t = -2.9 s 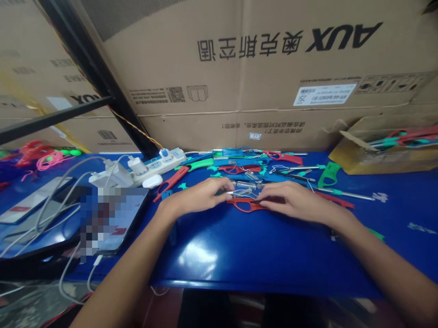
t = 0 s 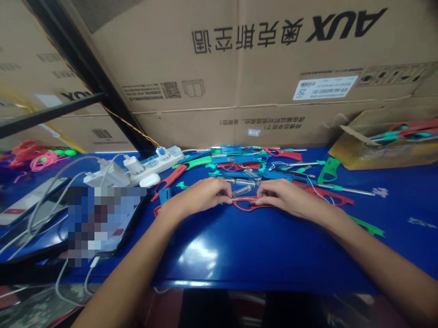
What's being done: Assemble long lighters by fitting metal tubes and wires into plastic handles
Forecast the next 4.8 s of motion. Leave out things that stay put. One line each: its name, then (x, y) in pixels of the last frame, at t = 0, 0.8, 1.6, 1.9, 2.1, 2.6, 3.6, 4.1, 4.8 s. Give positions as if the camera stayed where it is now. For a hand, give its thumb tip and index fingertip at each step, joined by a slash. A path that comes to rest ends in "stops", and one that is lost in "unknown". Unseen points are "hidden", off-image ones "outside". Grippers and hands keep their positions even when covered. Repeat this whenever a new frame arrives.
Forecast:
left hand: (233, 201)/(232, 202) (232, 204)/(236, 200) (242, 197)/(240, 198) (243, 197)/(244, 201) (244, 195)/(244, 199) (238, 185)/(238, 187) (243, 194)/(245, 193) (246, 194)/(247, 194) (245, 193)/(247, 190)
right hand: (254, 201)/(259, 203) (251, 200)/(257, 203) (256, 207)/(255, 201) (263, 185)/(259, 186) (283, 158)/(278, 160) (305, 160)/(301, 164) (290, 169)/(280, 166) (265, 181)/(260, 174) (264, 183)/(258, 172)

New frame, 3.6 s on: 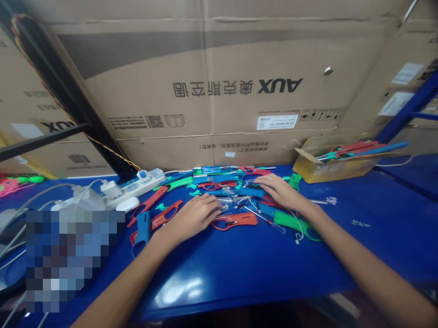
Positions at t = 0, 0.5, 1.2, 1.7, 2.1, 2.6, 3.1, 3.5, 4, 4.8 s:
small green plastic trigger: hidden hidden hidden hidden hidden (233, 192) (227, 257) (227, 260) (233, 207) (225, 220)
left hand: (221, 212)/(223, 211) (223, 212)/(226, 212) (222, 211)/(225, 208) (223, 211)/(227, 203) (224, 204)/(228, 193) (229, 208)/(230, 193) (224, 211)/(225, 213) (222, 208)/(221, 212) (229, 215)/(234, 197) (223, 218)/(220, 220)
right hand: (261, 185)/(254, 183) (241, 198)/(238, 191) (240, 200)/(236, 190) (237, 199)/(232, 192) (240, 199)/(235, 192) (243, 197)/(234, 189) (240, 222)/(233, 215) (230, 274)/(222, 253) (236, 212)/(230, 204) (243, 226)/(232, 224)

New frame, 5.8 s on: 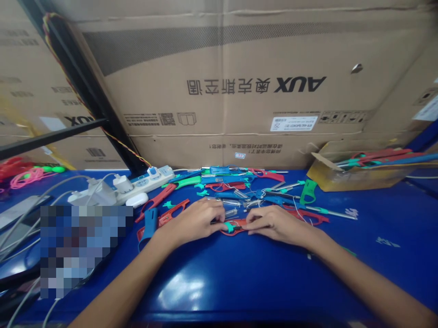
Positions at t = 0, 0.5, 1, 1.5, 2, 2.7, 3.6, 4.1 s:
left hand: (227, 228)/(221, 225) (230, 225)/(223, 223) (232, 224)/(224, 221) (232, 224)/(224, 222) (232, 222)/(224, 222) (232, 222)/(224, 221) (226, 209)/(224, 211) (225, 210)/(224, 210)
right hand: (250, 232)/(241, 235) (248, 234)/(239, 233) (247, 234)/(238, 231) (246, 232)/(236, 229) (246, 232)/(236, 227) (245, 231)/(235, 226) (247, 234)/(234, 229) (252, 222)/(241, 217)

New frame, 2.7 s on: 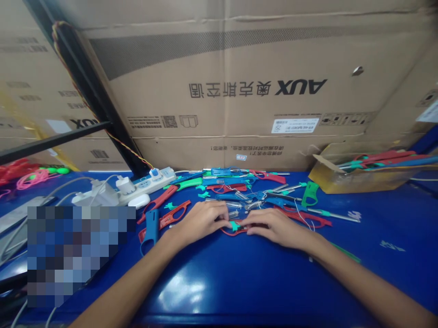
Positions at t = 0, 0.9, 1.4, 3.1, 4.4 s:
left hand: (234, 224)/(226, 223) (227, 211)/(226, 213) (226, 212)/(226, 212) (222, 216)/(223, 216) (236, 219)/(235, 215)
right hand: (247, 233)/(237, 228) (248, 236)/(235, 231) (253, 224)/(243, 219) unknown

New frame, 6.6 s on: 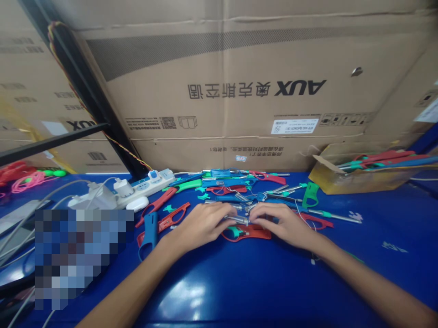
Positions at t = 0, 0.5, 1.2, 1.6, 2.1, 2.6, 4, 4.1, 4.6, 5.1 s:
clear plastic fuel tank: (237, 220) (238, 220) (241, 218) (243, 218) (241, 216) (244, 213) (253, 229) (253, 229) (256, 222) (256, 221)
left hand: (235, 221)/(233, 218) (235, 219)/(233, 220) (236, 217)/(237, 217) (235, 217)/(237, 217) (237, 217)/(238, 214) (239, 216)/(237, 213) (240, 223)/(236, 224) (238, 222)/(234, 222) (238, 221)/(235, 222) (239, 225)/(237, 226)
right hand: (254, 220)/(250, 224) (252, 223)/(250, 228) (255, 219)/(252, 225) (255, 220)/(254, 226) (255, 219)/(251, 220) (258, 213)/(248, 210) (251, 236)/(247, 230) (251, 235)/(248, 230) (256, 226)/(252, 227) (257, 225)/(256, 225)

